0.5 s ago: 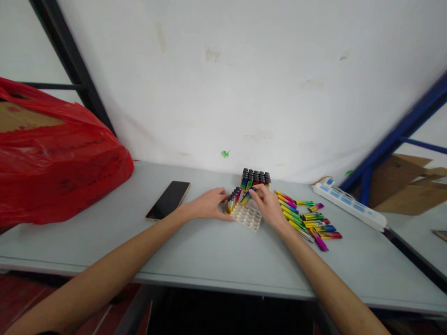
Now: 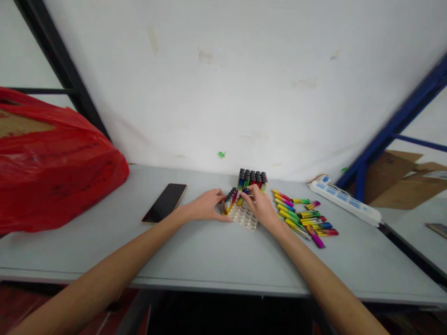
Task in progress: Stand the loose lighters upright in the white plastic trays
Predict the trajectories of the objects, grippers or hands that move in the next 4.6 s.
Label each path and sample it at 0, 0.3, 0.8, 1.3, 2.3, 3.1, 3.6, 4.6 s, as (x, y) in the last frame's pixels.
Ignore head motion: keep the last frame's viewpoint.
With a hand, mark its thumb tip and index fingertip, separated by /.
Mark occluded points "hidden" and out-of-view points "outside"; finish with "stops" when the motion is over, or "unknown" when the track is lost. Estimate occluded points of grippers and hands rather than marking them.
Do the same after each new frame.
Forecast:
red and gold lighter: (283, 195) (283, 195) (281, 190) (279, 189) (268, 183) (257, 197) (253, 195) (238, 198)
right hand: (242, 193)/(245, 193) (236, 196)/(240, 197) (278, 187)/(278, 189) (278, 190)/(275, 188) (263, 183)/(263, 183) (247, 193)/(253, 206) (244, 193)/(249, 202) (241, 199)/(249, 206)

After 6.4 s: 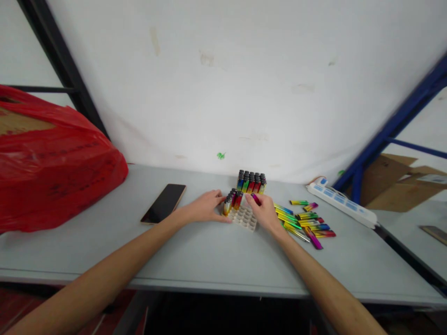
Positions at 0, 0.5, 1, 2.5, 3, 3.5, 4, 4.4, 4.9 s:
magenta and gold lighter: (256, 199) (254, 199) (255, 199) (236, 203) stops
bunch of colourful lighters: (306, 222) (306, 222) (306, 222) (306, 222) (306, 222) (301, 222) (292, 218) (282, 215) (279, 214)
right hand: (246, 194)/(253, 208) (245, 194)/(251, 207) (247, 197)/(253, 207) (236, 204)/(241, 207) (270, 192)/(272, 197) (297, 199)/(297, 196) unknown

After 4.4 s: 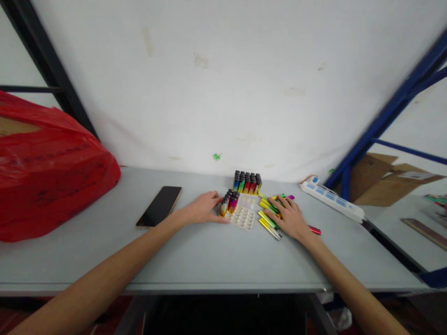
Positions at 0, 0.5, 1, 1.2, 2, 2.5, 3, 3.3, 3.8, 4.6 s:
green and gold lighter: hidden (274, 209) (270, 198) (269, 188) (261, 193) (256, 196) (255, 197) (254, 196) (241, 207) (233, 206)
right hand: (268, 211)/(269, 199) (268, 209)/(269, 207) (267, 202)/(268, 200) (268, 191)/(271, 191) unknown

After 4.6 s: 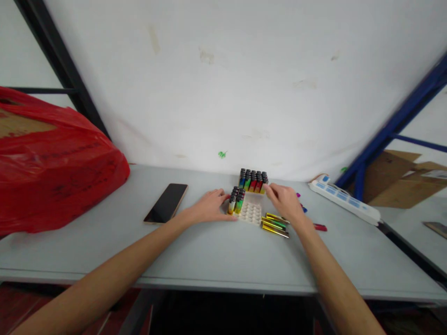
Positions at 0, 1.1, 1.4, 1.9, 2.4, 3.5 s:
blue and gold lighter: hidden (285, 173) (275, 183) (257, 190) (260, 198) (241, 207)
right hand: (264, 189)/(267, 198) (288, 175)/(288, 175) (276, 178)/(276, 184) (252, 190)/(254, 196) (250, 196)/(255, 205) (238, 210)/(245, 213)

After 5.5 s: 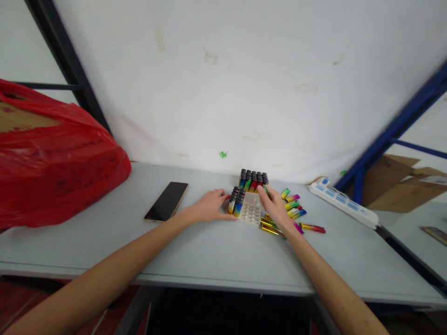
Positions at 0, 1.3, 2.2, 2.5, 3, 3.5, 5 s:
green and gold lighter: (266, 191) (249, 198) stops
green and gold lighter: (285, 193) (285, 193) (275, 195) (275, 190) (270, 189) (265, 196) (247, 201)
right hand: (258, 189)/(262, 201) (247, 198)/(251, 204) (273, 196)/(273, 190) (271, 187)/(272, 182) (262, 185)/(265, 195) (255, 192)/(259, 203) (291, 199)/(288, 199)

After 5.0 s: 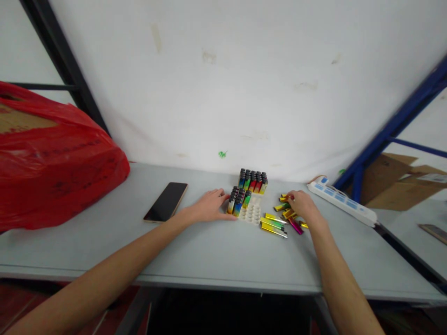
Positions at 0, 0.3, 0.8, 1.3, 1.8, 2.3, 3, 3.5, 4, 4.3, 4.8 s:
silver and gold lighter: (285, 197) (281, 197) (279, 185) (271, 191) (262, 196) (252, 202) (246, 204) stops
magenta and gold lighter: (290, 197) (290, 197) (290, 197) (290, 197) (290, 197) (290, 197) (290, 197) (288, 195) (280, 182) (268, 191) (263, 198)
right hand: (290, 198)/(287, 198) (283, 201)/(283, 201) (277, 182)/(279, 186) unknown

